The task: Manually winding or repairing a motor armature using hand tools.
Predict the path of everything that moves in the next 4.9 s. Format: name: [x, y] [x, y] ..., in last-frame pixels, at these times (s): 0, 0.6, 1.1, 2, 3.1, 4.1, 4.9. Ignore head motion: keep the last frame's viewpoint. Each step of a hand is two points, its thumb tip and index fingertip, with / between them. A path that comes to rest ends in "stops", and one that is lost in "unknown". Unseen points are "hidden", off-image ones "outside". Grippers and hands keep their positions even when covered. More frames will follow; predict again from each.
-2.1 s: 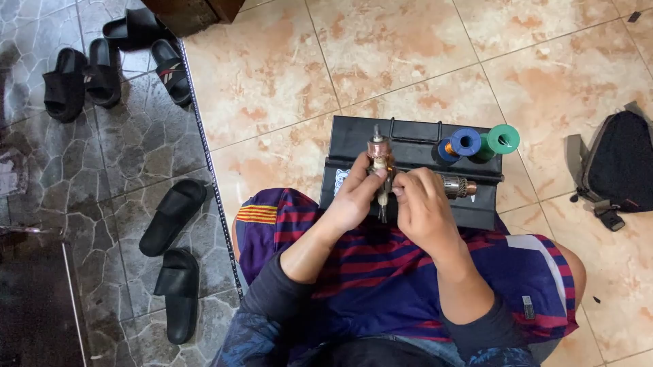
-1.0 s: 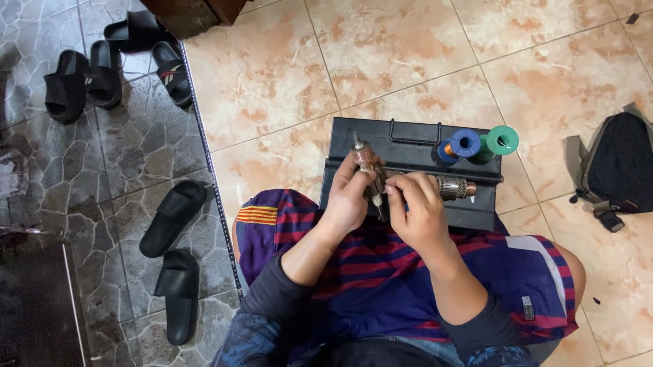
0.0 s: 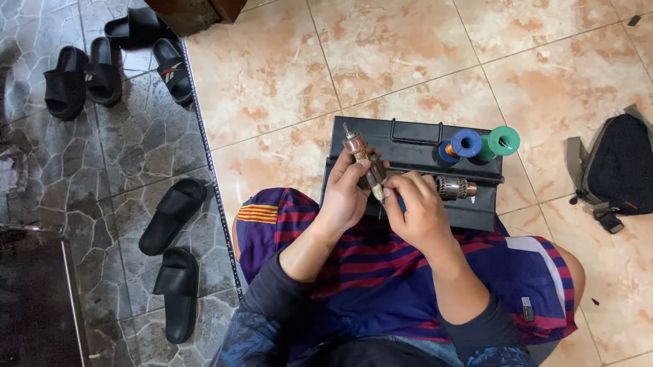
motor armature with copper commutator and cream sleeves: [368, 168] [380, 172] [388, 179] [369, 172] [373, 165] [380, 175] [377, 172]
left hand: [364, 163]/[368, 148] [379, 167]/[388, 153] [392, 177]/[399, 176] [368, 167]/[371, 154] [373, 168]/[375, 142] [381, 169]/[382, 157] [374, 157]/[379, 149]
right hand: [384, 187]/[384, 186] [398, 185]/[394, 186] [401, 176]/[402, 176] [385, 183]/[385, 179] [388, 182]/[387, 180] [399, 186]/[396, 189] [392, 187]/[391, 188]

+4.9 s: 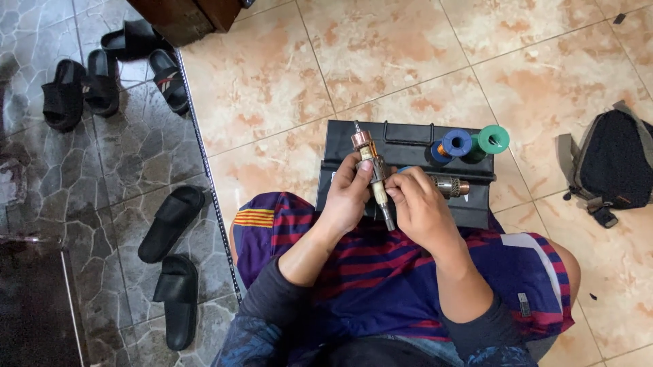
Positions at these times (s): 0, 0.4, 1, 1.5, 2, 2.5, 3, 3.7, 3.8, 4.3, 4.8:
motor armature with copper commutator and cream sleeves: [373, 172] [380, 176] [384, 181] [383, 184] [374, 183] [366, 174] [367, 170] [376, 171] [379, 174] [388, 185] [381, 185]
left hand: [370, 158]/[375, 150] [380, 171]/[385, 164] [390, 179]/[394, 174] [385, 185]/[395, 176] [375, 183]/[383, 173] [367, 172]/[373, 158] [363, 167]/[367, 150] [378, 173]/[380, 154] [381, 176]/[386, 159] [388, 190]/[398, 181] [389, 183]/[396, 176]
right hand: [388, 187]/[387, 188] [397, 183]/[394, 185] [399, 180]/[397, 179] [393, 180]/[396, 178] [387, 183]/[390, 177] [382, 185]/[382, 180] [383, 185]/[383, 186] [392, 186]/[389, 187] [396, 184]/[392, 186] [401, 177]/[397, 177] [401, 174]/[394, 179]

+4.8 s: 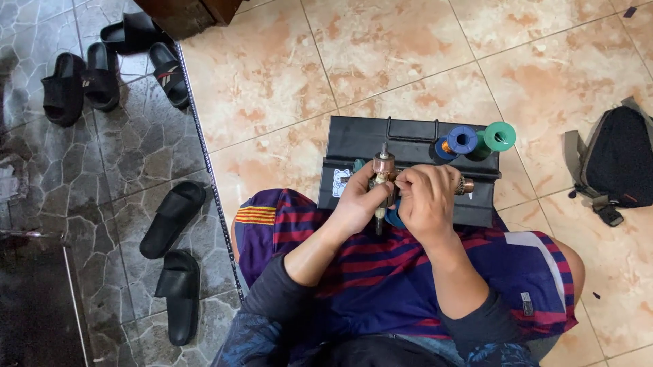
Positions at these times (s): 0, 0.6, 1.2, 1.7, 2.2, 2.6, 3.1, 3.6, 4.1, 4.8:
motor armature with copper commutator and cream sleeves: [383, 185] [371, 179] [369, 178] [373, 180] [372, 178] [372, 177] [370, 174] [369, 167] [374, 166] [384, 177]
blue spool of copper wire: [396, 215] [396, 215] [407, 198] stops
left hand: [390, 182]/[398, 175] [377, 176]/[381, 168] [374, 176]/[380, 167] [378, 179]/[384, 171] [380, 176]/[385, 166] [375, 173]/[380, 161] [362, 167]/[375, 150] [364, 166]/[370, 147] [377, 170]/[375, 148] [395, 175]/[393, 163]
right hand: [403, 173]/[396, 178] [397, 230]/[404, 181] [407, 215]/[404, 180] [390, 187]/[388, 174] [387, 184]/[387, 179] [389, 182]/[387, 181] [389, 181]/[387, 181] [390, 180]/[388, 180] [397, 179]/[392, 179] [399, 174]/[399, 176]

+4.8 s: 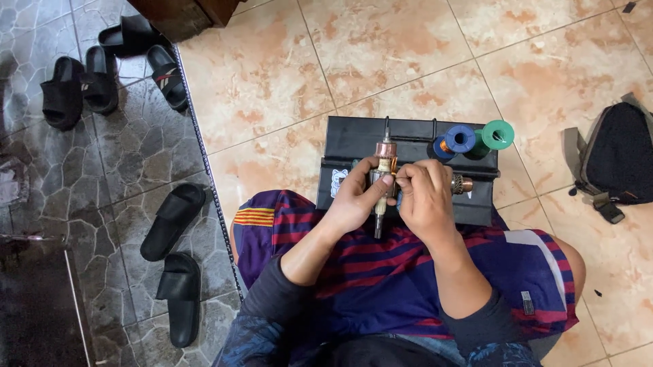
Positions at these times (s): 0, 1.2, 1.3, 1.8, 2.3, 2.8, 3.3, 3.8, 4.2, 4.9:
motor armature with copper commutator and cream sleeves: [384, 176] [368, 177] [368, 176] [368, 179] [368, 177] [367, 169] [375, 169] [384, 175] [381, 178] [364, 166]
left hand: [394, 174]/[392, 163] [371, 175]/[376, 162] [369, 173]/[374, 161] [373, 179]/[378, 167] [374, 172]/[377, 160] [360, 167]/[370, 147] [376, 169]/[379, 153] [384, 173]/[388, 162] [382, 169]/[384, 159] [372, 166]/[365, 148]
right hand: [398, 174]/[399, 176] [385, 182]/[385, 180] [384, 182]/[384, 182] [391, 183]/[391, 185] [384, 185]/[384, 191] [383, 184]/[384, 187] [393, 182]/[390, 185] [399, 179]/[395, 179] [391, 187]/[391, 186] [382, 197]/[379, 197]

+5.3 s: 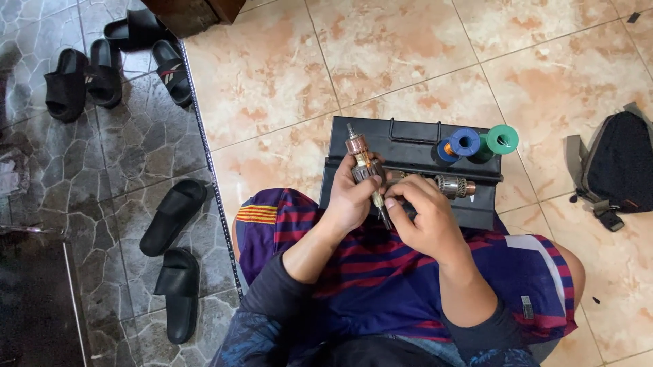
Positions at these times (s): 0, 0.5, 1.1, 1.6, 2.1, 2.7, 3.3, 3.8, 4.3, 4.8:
motor armature with copper commutator and cream sleeves: [368, 173] [370, 171] [382, 180] [383, 178] [387, 179] [386, 182] [371, 179] [371, 175] [370, 167] [381, 174]
left hand: [382, 182]/[371, 158] [385, 179]/[378, 157] [396, 197]/[391, 168] [396, 193]/[393, 168] [398, 197]/[399, 173] [388, 185]/[396, 178] [374, 174]/[380, 165] [369, 167]/[375, 155] [363, 164]/[373, 151] [378, 164]/[385, 157]
right hand: [386, 198]/[384, 199] [387, 195]/[392, 186] [402, 182]/[398, 182] [412, 189]/[406, 192] [402, 181]/[402, 180] [400, 180]/[402, 181] [389, 186]/[382, 182] [389, 188]/[383, 186] [385, 194]/[384, 193] [394, 195]/[391, 193]

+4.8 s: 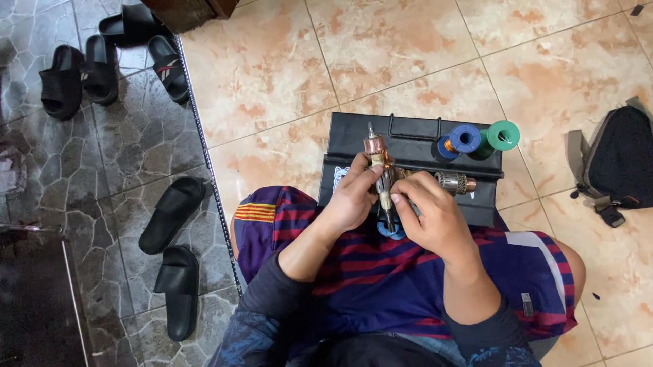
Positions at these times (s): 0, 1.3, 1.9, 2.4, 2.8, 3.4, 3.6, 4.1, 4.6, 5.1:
motor armature with copper commutator and cream sleeves: [382, 173] [384, 184] [373, 178] [372, 170] [374, 169] [386, 176] [388, 180] [391, 187] [376, 183] [368, 173]
left hand: [379, 163]/[385, 157] [388, 186]/[397, 175] [374, 177]/[381, 166] [365, 167]/[376, 151] [367, 167]/[377, 147] [388, 175]/[395, 161] [386, 181]/[395, 171] [393, 187]/[403, 179] [381, 179]/[387, 171] [366, 168]/[370, 155]
right hand: [395, 194]/[391, 193] [393, 180]/[404, 179] [388, 186]/[384, 184] [392, 187]/[390, 187] [389, 189]/[389, 188] [400, 190]/[398, 192] [403, 189]/[400, 188] [407, 182]/[406, 183] [390, 187]/[390, 184] [387, 190]/[384, 189]

